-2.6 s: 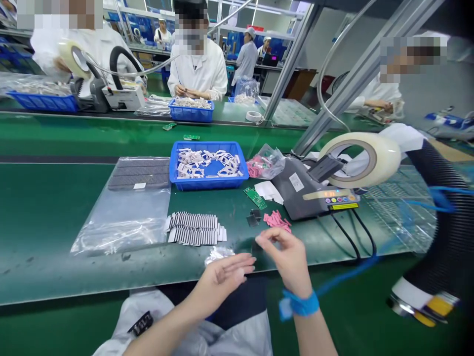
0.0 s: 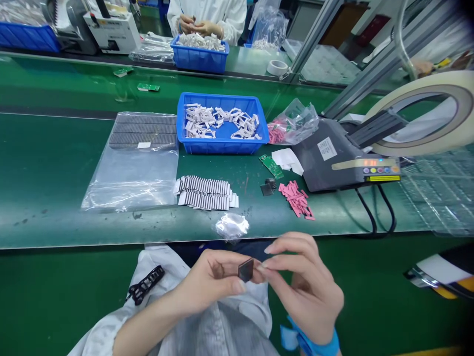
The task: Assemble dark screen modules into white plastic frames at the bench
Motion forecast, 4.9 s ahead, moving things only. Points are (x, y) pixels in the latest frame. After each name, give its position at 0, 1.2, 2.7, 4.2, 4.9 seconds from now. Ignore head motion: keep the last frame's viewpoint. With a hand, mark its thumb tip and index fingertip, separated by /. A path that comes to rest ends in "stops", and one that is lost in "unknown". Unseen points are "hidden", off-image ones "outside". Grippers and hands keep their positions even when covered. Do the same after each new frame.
dark glass screen module: (246, 270) (251, 270) (252, 250) (282, 213) (250, 263)
white plastic frame: hidden hidden hidden (278, 262) (248, 264)
left hand: (250, 288)/(263, 272) (260, 293)/(263, 259) (252, 242)/(264, 225) (285, 288)/(274, 280) (234, 253)/(254, 243)
right hand: (259, 267)/(262, 267) (262, 257)/(260, 263) (269, 261)/(255, 234) (282, 223)/(282, 211) (256, 294)/(256, 246)

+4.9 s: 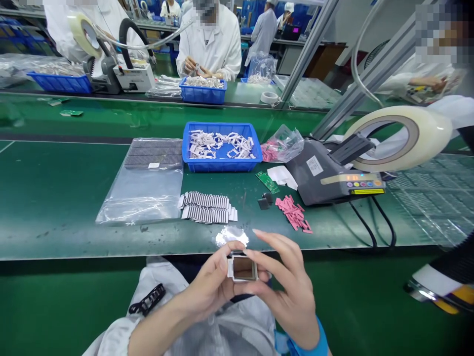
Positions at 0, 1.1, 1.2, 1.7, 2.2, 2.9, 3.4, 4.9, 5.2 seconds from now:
dark glass screen module: (244, 267) (213, 248) (216, 247) (225, 273) (225, 289) (198, 261) (284, 282) (322, 284) (301, 273)
white plastic frame: (242, 268) (213, 248) (216, 247) (225, 273) (225, 289) (198, 261) (284, 282) (322, 284) (301, 273)
white backlight plate: (233, 214) (237, 214) (239, 214) (236, 253) (236, 261) (214, 248) (309, 283) (385, 314) (344, 315)
left hand: (229, 256)/(248, 250) (204, 243)/(219, 236) (207, 241)/(223, 234) (216, 265)/(239, 270) (215, 279)/(239, 287) (189, 249)/(208, 257) (279, 271)/(291, 283) (314, 276)/(325, 275) (296, 272)/(300, 257)
right hand: (249, 294)/(249, 251) (237, 217)/(239, 210) (239, 219)/(242, 212) (230, 262)/(228, 238) (231, 273)/(227, 255) (234, 248)/(230, 241) (327, 287)/(292, 264) (401, 318)/(371, 295) (330, 326)/(346, 307)

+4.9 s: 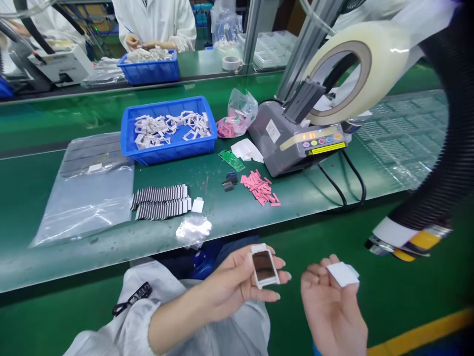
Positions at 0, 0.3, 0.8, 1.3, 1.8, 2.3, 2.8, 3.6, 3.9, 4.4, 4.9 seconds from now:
dark glass screen module: (264, 265) (224, 263) hidden hidden hidden hidden hidden hidden hidden hidden hidden
white plastic frame: (264, 265) (224, 263) (198, 256) (204, 245) (203, 248) (200, 257) (194, 256) (196, 273) (228, 277) (330, 268) (289, 254)
white backlight plate: (343, 274) (271, 302) (201, 256) (205, 245) (204, 248) (200, 256) (194, 255) (195, 272) (226, 271) (335, 264) hidden
pink connector strip: hidden hidden hidden hidden (248, 213) (210, 265) (197, 271) (207, 282) (238, 288) hidden hidden
left hand: (254, 259)/(272, 252) (214, 265)/(229, 243) (186, 264)/(199, 240) (196, 243)/(209, 231) (196, 244)/(210, 235) (191, 254)/(207, 239) (182, 256)/(200, 239) (181, 279)/(199, 252) (228, 295)/(245, 277) (333, 269)/(340, 268) unknown
right hand: (356, 277)/(332, 257) (257, 317)/(273, 293) (207, 272)/(209, 264) (255, 222)/(254, 214) (252, 212)/(252, 216) (215, 259)/(219, 264) (209, 271)/(209, 267) (202, 285)/(209, 257) (233, 283)/(241, 269) (350, 308)/(358, 291) (319, 206)/(324, 193)

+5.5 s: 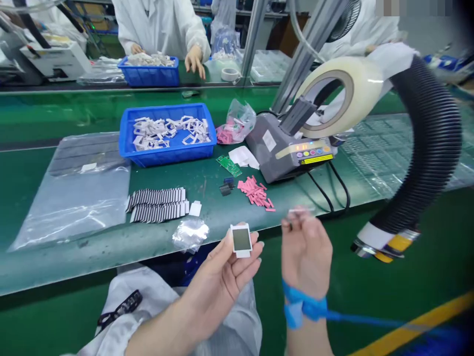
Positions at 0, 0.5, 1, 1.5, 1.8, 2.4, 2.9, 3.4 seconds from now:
dark glass screen module: (241, 239) (220, 238) (219, 239) (220, 238) (215, 241) hidden hidden hidden
white plastic frame: (241, 240) (220, 240) (219, 240) (220, 239) (214, 241) (209, 243) (196, 230) (188, 230)
white backlight plate: hidden hidden hidden hidden hidden (209, 242) (196, 229) (188, 229)
pink connector strip: hidden hidden hidden hidden hidden (213, 253) (199, 241) (192, 238)
small piece of clear tape: (300, 212) (237, 249) (227, 251) (227, 250) hidden hidden hidden hidden
green circuit board: (229, 165) (229, 165) (229, 165) (229, 165) (229, 165) (229, 165) (228, 163) (213, 174)
left hand: (234, 235)/(243, 231) (211, 233)/(222, 223) (208, 233)/(223, 224) (208, 235)/(223, 227) (203, 236)/(218, 228) (207, 246)/(216, 227) (194, 225)/(204, 220) (192, 232)/(198, 219)
right hand: (305, 214)/(299, 216) (230, 253)/(227, 256) (224, 250)/(222, 255) (226, 248)/(223, 253) (219, 246)/(245, 218) (222, 247)/(211, 250) (230, 170)/(236, 166) (219, 180)/(221, 183)

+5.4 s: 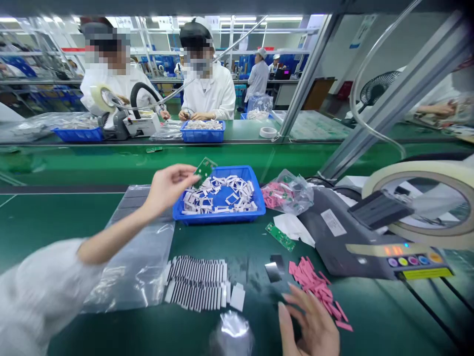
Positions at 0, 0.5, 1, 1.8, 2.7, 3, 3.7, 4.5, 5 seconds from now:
green circuit board: (204, 172) (217, 154) (102, 173) stops
dark glass screen module: (273, 272) (273, 272) (273, 272) (273, 272) outside outside outside outside outside
left hand: (198, 177)/(196, 173) (215, 152)/(213, 153) (211, 156)/(207, 139) outside unknown
right hand: (281, 309)/(298, 295) (266, 243)/(280, 227) (270, 306)/(268, 299) (264, 280)/(277, 275) outside outside outside outside outside

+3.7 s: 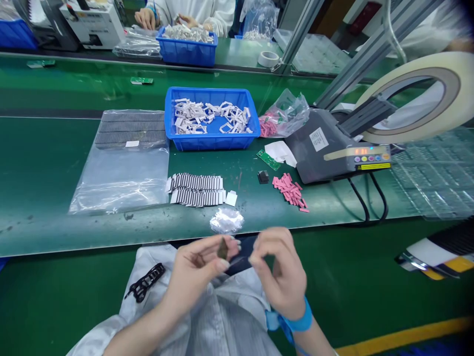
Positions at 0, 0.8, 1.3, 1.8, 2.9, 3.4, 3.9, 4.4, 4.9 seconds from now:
dark glass screen module: (223, 250) (241, 277) (241, 272) (244, 277) (231, 252) (215, 259) (262, 217) (261, 222) (283, 219)
white plastic frame: hidden hidden hidden hidden hidden hidden hidden (216, 122) (258, 191)
left hand: (231, 257)/(230, 236) (224, 260)/(253, 267) (246, 289)/(253, 258) (252, 304)/(255, 256) (235, 255)/(230, 236) (218, 239)/(242, 221) (228, 128)/(232, 125) (222, 126)/(220, 121) (252, 198)/(275, 166)
right hand: (256, 246)/(252, 256) (230, 289)/(236, 261) (251, 257)/(249, 265) (254, 260)/(253, 269) (236, 258)/(233, 258) (237, 272)/(225, 231) (276, 223)/(270, 207) (273, 227)/(270, 213) (290, 229)/(299, 214)

